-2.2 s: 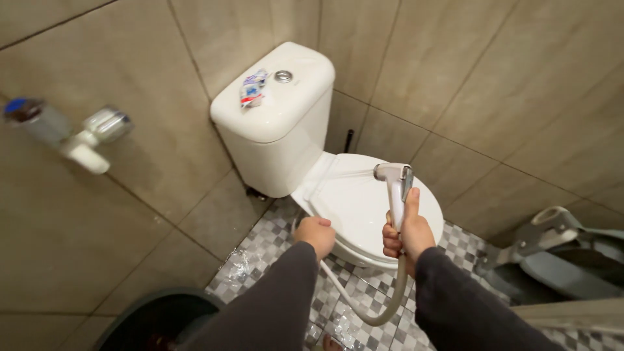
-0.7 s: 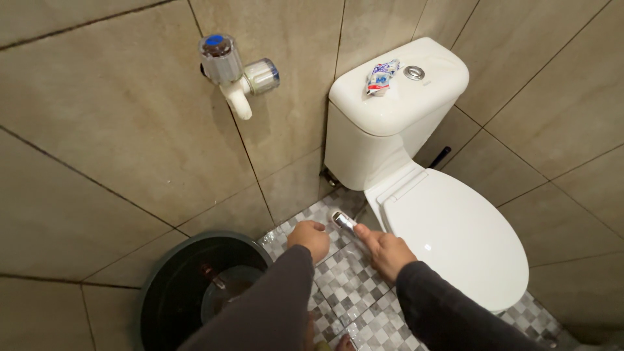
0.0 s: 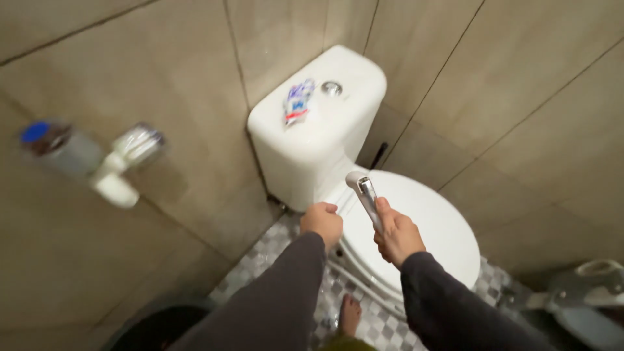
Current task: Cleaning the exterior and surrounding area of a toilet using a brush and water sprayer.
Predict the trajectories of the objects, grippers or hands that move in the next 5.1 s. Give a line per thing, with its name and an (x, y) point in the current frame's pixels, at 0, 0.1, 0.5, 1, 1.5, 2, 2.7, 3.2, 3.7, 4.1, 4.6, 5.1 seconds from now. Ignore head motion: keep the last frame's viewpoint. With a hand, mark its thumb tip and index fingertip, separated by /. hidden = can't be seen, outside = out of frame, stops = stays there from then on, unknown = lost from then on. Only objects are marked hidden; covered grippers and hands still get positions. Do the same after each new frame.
white handheld bidet sprayer with hose: (369, 200) (380, 180) (425, 132) (505, 144) (537, 161) (538, 155) (533, 152) (577, 134) outside outside outside outside
left hand: (334, 216)/(335, 207) (346, 203)/(347, 196) (385, 166)/(384, 163) (425, 160)/(426, 159) (442, 161)/(443, 160) (442, 160)/(442, 158) (436, 158)/(436, 157) (439, 159)/(440, 158) (470, 129)/(473, 128) (473, 105)/(474, 103) (478, 101)/(478, 100) (472, 94)/(470, 93)
right hand: (382, 197)/(377, 230) (394, 179)/(389, 212) (437, 130)/(428, 161) (521, 143)/(491, 167) (559, 160)/(521, 179) (560, 153)/(522, 171) (551, 149)/(517, 169) (603, 133)/(554, 152) outside/(623, 55) outside/(602, 30) outside outside

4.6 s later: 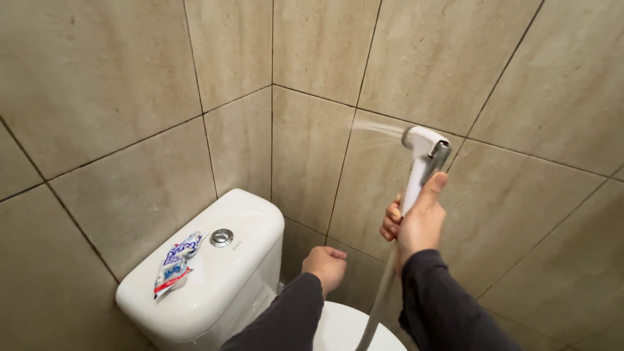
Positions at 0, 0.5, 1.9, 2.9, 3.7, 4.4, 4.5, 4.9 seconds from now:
white handheld bidet sprayer with hose: (422, 169) (368, 155) (162, 200) outside outside outside outside outside
left hand: (342, 264)/(344, 261) (332, 262)/(333, 259) (242, 261)/(240, 274) outside outside outside outside outside
right hand: (450, 176)/(401, 202) (398, 155)/(358, 194) (191, 183)/(186, 246) outside outside outside outside outside

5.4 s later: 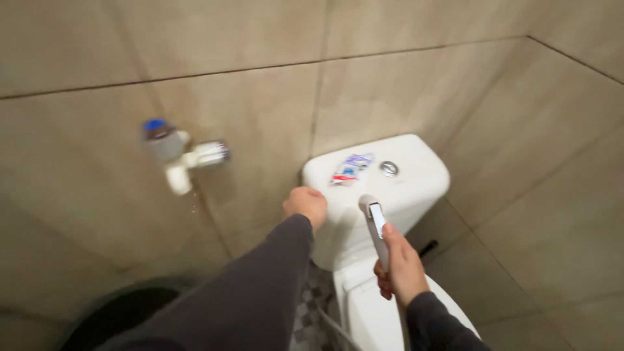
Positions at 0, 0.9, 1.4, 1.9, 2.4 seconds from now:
white handheld bidet sprayer with hose: (376, 227) (363, 200) (361, 189) (377, 201) (390, 203)
crumpled white, blue and red sachet: (351, 170) (335, 146) (296, 156) (311, 165) (316, 162)
left hand: (317, 196)/(318, 195) (330, 165)/(323, 160) (290, 181)/(283, 174) (306, 190)/(298, 185) (311, 186)/(302, 181)
right hand: (390, 222)/(375, 247) (370, 206)/(368, 227) (361, 200)/(361, 220) (386, 209)/(379, 228) (398, 207)/(386, 223)

